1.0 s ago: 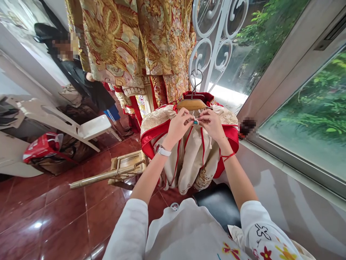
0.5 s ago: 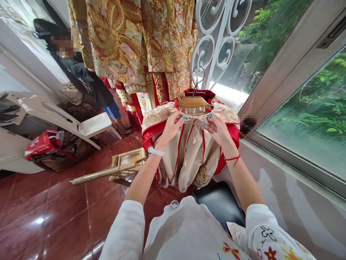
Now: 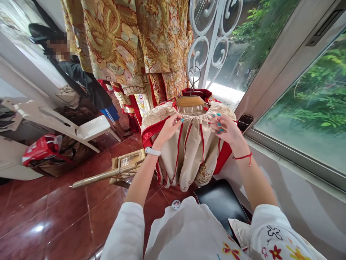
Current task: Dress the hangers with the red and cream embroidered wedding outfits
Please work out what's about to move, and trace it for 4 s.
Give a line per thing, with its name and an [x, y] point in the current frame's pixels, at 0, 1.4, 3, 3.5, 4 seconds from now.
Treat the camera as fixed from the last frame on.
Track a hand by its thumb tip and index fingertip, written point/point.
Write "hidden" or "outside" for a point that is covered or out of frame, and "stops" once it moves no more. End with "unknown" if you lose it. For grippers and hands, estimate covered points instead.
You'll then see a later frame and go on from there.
left hand: [183, 121]/[182, 122] [151, 120]/[147, 115] unknown
right hand: [218, 122]/[217, 118] [221, 126]/[224, 109] [202, 154]/[203, 153] [186, 152]/[192, 151] [198, 178]/[197, 180]

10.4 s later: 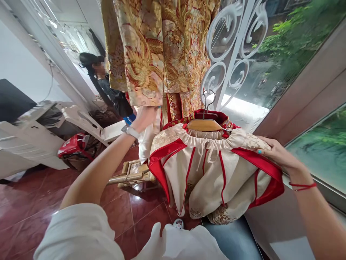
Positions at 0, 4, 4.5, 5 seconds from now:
cream embroidered jacket with red trim: [176, 125] [168, 158] [179, 157] [185, 144]
left hand: [155, 108]/[157, 110] [160, 133]/[156, 136] [173, 144]/[175, 135] [176, 140]/[180, 128]

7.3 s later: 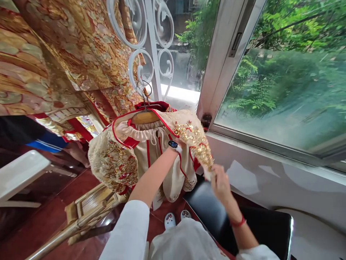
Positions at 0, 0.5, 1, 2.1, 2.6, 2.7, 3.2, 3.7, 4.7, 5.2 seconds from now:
cream embroidered jacket with red trim: [151, 141] [151, 144] [153, 145] [157, 148] [154, 146] [156, 140] [162, 139] [163, 140] [160, 141] [162, 148]
right hand: [207, 172]/[204, 170] [188, 179]/[187, 182] [184, 169]/[183, 167] [172, 171]/[171, 167] [195, 112]/[195, 118] [200, 110]/[200, 117] [208, 148]/[210, 145] [190, 174]/[189, 175] [193, 119]/[196, 121] [201, 131]/[197, 137]

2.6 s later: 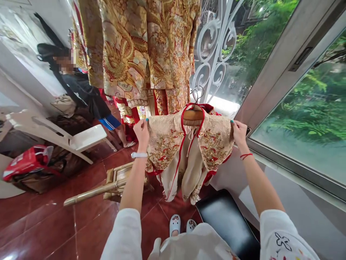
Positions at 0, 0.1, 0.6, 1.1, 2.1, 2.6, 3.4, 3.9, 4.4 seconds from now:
cream embroidered jacket with red trim: [190, 141] [194, 136] [195, 138] [195, 140] [194, 139] [193, 145] [191, 141] [192, 150] [190, 147]
left hand: [148, 117]/[150, 124] [150, 112]/[152, 121] [152, 151]/[142, 142] [164, 177]/[167, 175] unknown
right hand: [235, 120]/[233, 126] [242, 119]/[239, 125] [241, 159]/[243, 157] [214, 179]/[213, 180] [231, 126]/[233, 129] [236, 141]/[229, 146] [218, 172]/[219, 170] [206, 190]/[206, 197] [196, 180]/[194, 180]

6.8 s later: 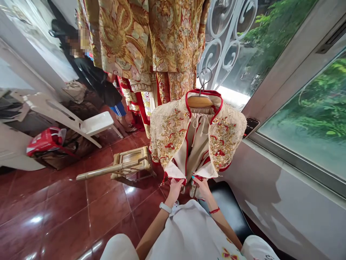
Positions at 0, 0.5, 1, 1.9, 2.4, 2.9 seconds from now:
left hand: [184, 179]/[180, 179] [184, 177]/[184, 176] [181, 177]/[178, 176] [177, 172]/[172, 177] [188, 176]/[183, 179] [187, 175]/[183, 178]
right hand: [193, 177]/[194, 178] [210, 176]/[209, 173] [204, 176]/[205, 176] [196, 178]/[197, 177] [189, 179]/[190, 177] [188, 179]/[188, 177]

